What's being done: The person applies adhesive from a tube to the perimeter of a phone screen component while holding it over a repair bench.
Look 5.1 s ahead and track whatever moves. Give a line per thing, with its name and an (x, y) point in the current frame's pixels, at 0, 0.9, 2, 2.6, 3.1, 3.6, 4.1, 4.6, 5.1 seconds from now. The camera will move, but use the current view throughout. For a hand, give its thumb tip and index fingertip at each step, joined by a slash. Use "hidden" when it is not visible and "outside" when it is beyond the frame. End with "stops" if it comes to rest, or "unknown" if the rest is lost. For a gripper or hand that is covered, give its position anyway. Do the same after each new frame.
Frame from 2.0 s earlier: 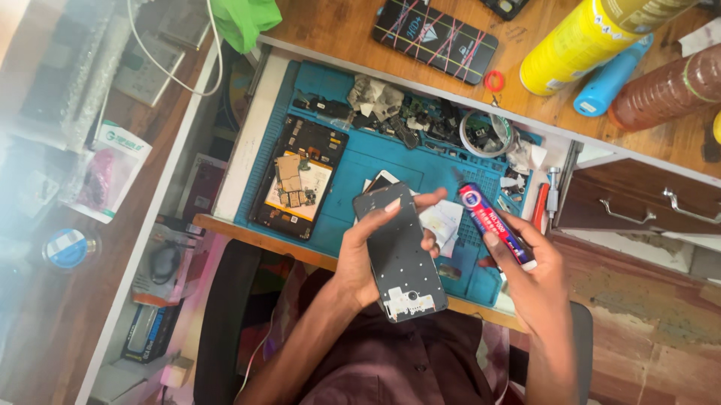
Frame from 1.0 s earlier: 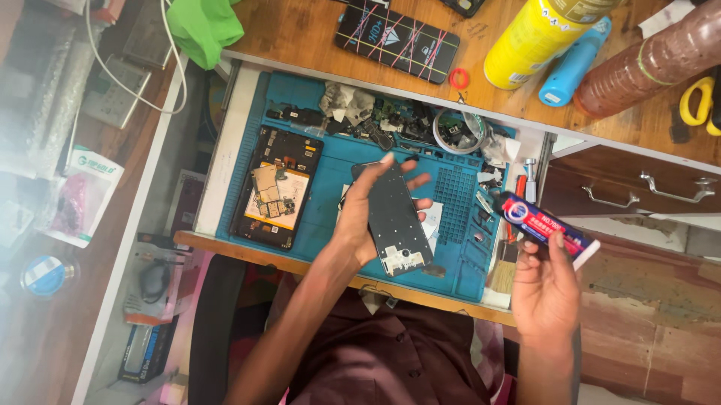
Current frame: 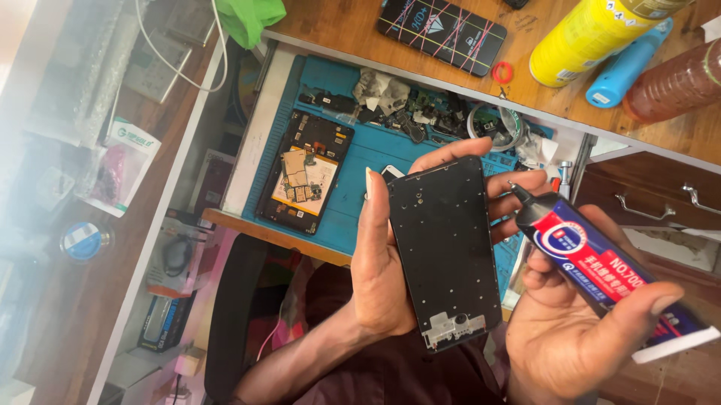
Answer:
black phone screen frame: (446, 253) (447, 276) (450, 271) (449, 273) (449, 273) (448, 275) (445, 282) stops
blue and red adhesive tube: (608, 273) (573, 301) stops
left hand: (362, 164)/(478, 140) (347, 185)/(510, 157) (350, 187)/(515, 158) (354, 191)/(515, 164) (349, 186)/(514, 164) (348, 197)/(512, 165) (341, 193)/(512, 161) (340, 194)/(503, 170) (343, 208)/(509, 165)
right hand: (673, 313)/(588, 242) (638, 380)/(581, 247) (615, 359)/(585, 257) (605, 365)/(580, 264) (615, 373)/(591, 261) (623, 378)/(584, 267) (615, 385)/(586, 268) (620, 364)/(586, 254) (614, 365)/(592, 264)

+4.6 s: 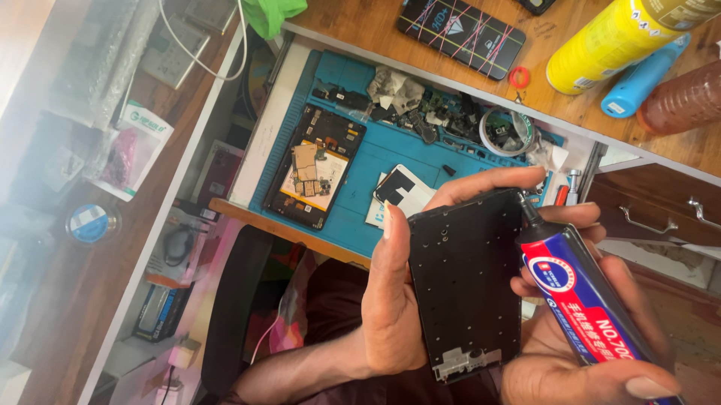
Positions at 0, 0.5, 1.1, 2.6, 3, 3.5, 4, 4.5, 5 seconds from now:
black phone screen frame: (466, 285) (467, 284) (467, 287) (470, 288) (471, 289) (474, 267) (483, 297) (482, 305) (472, 312)
blue and red adhesive tube: (587, 312) (586, 308) (581, 310) (580, 315) (581, 317) (638, 268) (636, 228) (646, 219) (626, 210)
left hand: (370, 185)/(527, 172) (375, 198)/(533, 167) (373, 201)/(526, 173) (376, 201)/(535, 169) (377, 204)/(535, 174) (373, 252)/(484, 148) (358, 346)/(469, 224) (478, 208)/(555, 196) (515, 220)/(591, 193)
right hand: (637, 370)/(600, 262) (628, 371)/(604, 272) (628, 372)/(604, 272) (624, 382)/(605, 276) (616, 389)/(599, 286) (696, 319)/(637, 253) (677, 260)/(630, 204) outside/(627, 201) (715, 211)/(606, 183)

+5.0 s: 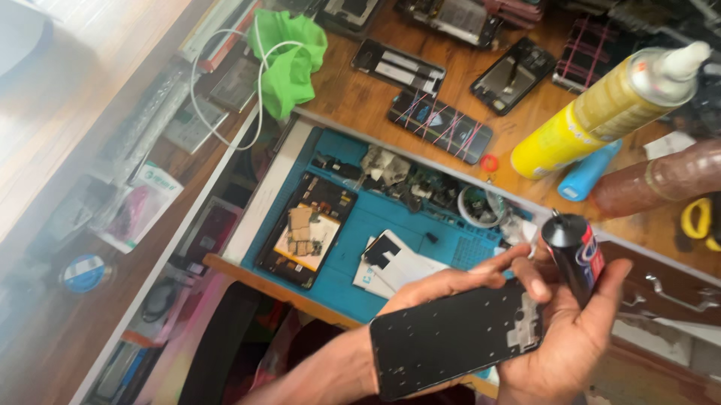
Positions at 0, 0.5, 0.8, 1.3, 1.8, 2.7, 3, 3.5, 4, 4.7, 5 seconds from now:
black phone screen frame: (455, 339) (442, 283) (456, 282) stops
blue and red adhesive tube: (575, 256) (574, 345) (467, 357) (453, 353) (455, 354) (459, 355) (462, 354) (473, 351) (472, 353) (481, 347) (482, 347)
left hand: (487, 258)/(543, 240) (451, 237)/(507, 209) (463, 248)/(518, 216) (464, 236)/(518, 207) (464, 233)/(518, 203) (469, 229)/(518, 205) (470, 231)/(519, 206) (470, 235)/(519, 207) (470, 235)/(519, 207) (464, 235)/(516, 207) (464, 235)/(516, 207)
right hand: (638, 260)/(559, 234) (588, 286)/(545, 246) (514, 324)/(476, 290) (474, 370)/(466, 305) (475, 366)/(469, 307) (493, 379)/(480, 310) (505, 386)/(483, 316) (504, 381)/(482, 316) (495, 371)/(475, 307) (525, 372)/(490, 305) (534, 370)/(501, 299)

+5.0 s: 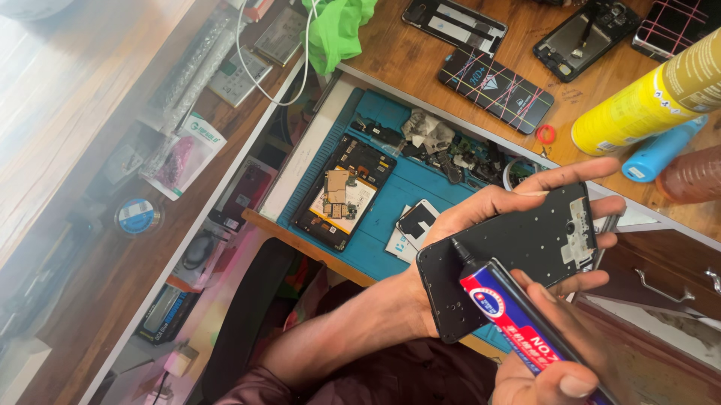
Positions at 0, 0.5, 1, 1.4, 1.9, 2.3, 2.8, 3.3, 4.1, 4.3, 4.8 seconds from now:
blue and red adhesive tube: (527, 332) (527, 333) (545, 332) (547, 333) (554, 331) (549, 333) (558, 332) (565, 330) (579, 329) (574, 329) (588, 326)
left hand: (526, 209)/(588, 183) (517, 217)/(581, 190) (517, 214)/(589, 185) (530, 197)/(592, 182) (523, 193)/(599, 176) (521, 197)/(599, 174) (521, 194)/(597, 177) (522, 193)/(591, 182) (525, 193)/(596, 184) (519, 187)/(595, 181) (519, 177)/(592, 188)
right hand: (589, 362)/(552, 284) (574, 364)/(536, 290) (595, 376)/(553, 295) (603, 373)/(554, 295) (610, 372)/(565, 291) (607, 369)/(556, 291) (613, 369)/(559, 289) (620, 374)/(565, 294) (629, 368)/(577, 297) stops

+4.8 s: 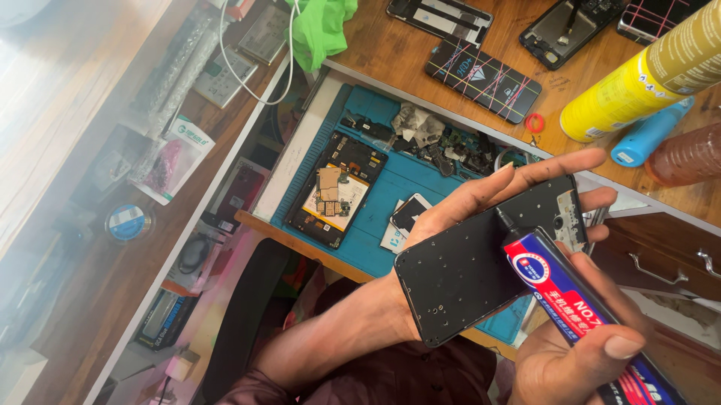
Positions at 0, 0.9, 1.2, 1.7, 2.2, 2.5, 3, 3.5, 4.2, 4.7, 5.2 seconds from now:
black phone screen frame: (491, 259) (490, 263) (481, 268) (476, 266) (475, 260) (475, 260) (475, 254) (472, 256) (471, 261) (470, 267) (473, 269)
blue and red adhesive tube: (579, 312) (584, 311) (613, 318) (661, 288) (673, 264) (670, 265) outside (691, 279) (622, 300) (605, 303) (599, 308)
left hand: (502, 165)/(577, 173) (499, 167)/(585, 169) (490, 170)/(576, 165) (484, 165)/(569, 156) (481, 159)/(566, 146) (477, 162)/(560, 149) (487, 154)/(567, 143) (469, 168)/(546, 153) (479, 152)/(574, 143) (479, 155)/(583, 146) (481, 158)/(588, 152)
right hand: (618, 350)/(571, 280) (626, 346)/(575, 276) (668, 355)/(606, 285) outside/(655, 256) outside/(667, 249) outside/(662, 250) outside/(719, 279) outside/(700, 285) (660, 341)/(608, 273) (648, 349)/(600, 282) (653, 352)/(600, 286)

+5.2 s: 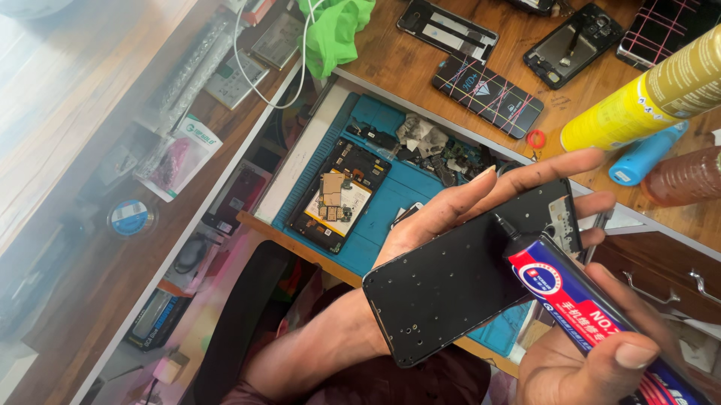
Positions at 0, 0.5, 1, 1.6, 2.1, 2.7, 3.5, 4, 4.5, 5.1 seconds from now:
blue and red adhesive tube: (590, 316) (586, 316) (586, 314) (589, 314) (586, 317) (592, 313) (604, 307) (604, 311) (608, 311) (612, 312)
right hand: (641, 359)/(591, 295) (627, 357)/(584, 296) (623, 353)/(585, 296) (629, 351)/(587, 294) (634, 352)/(587, 294) (636, 346)/(583, 290) (641, 346)/(589, 289) (646, 350)/(593, 291) (655, 346)/(598, 289) (657, 346)/(602, 288)

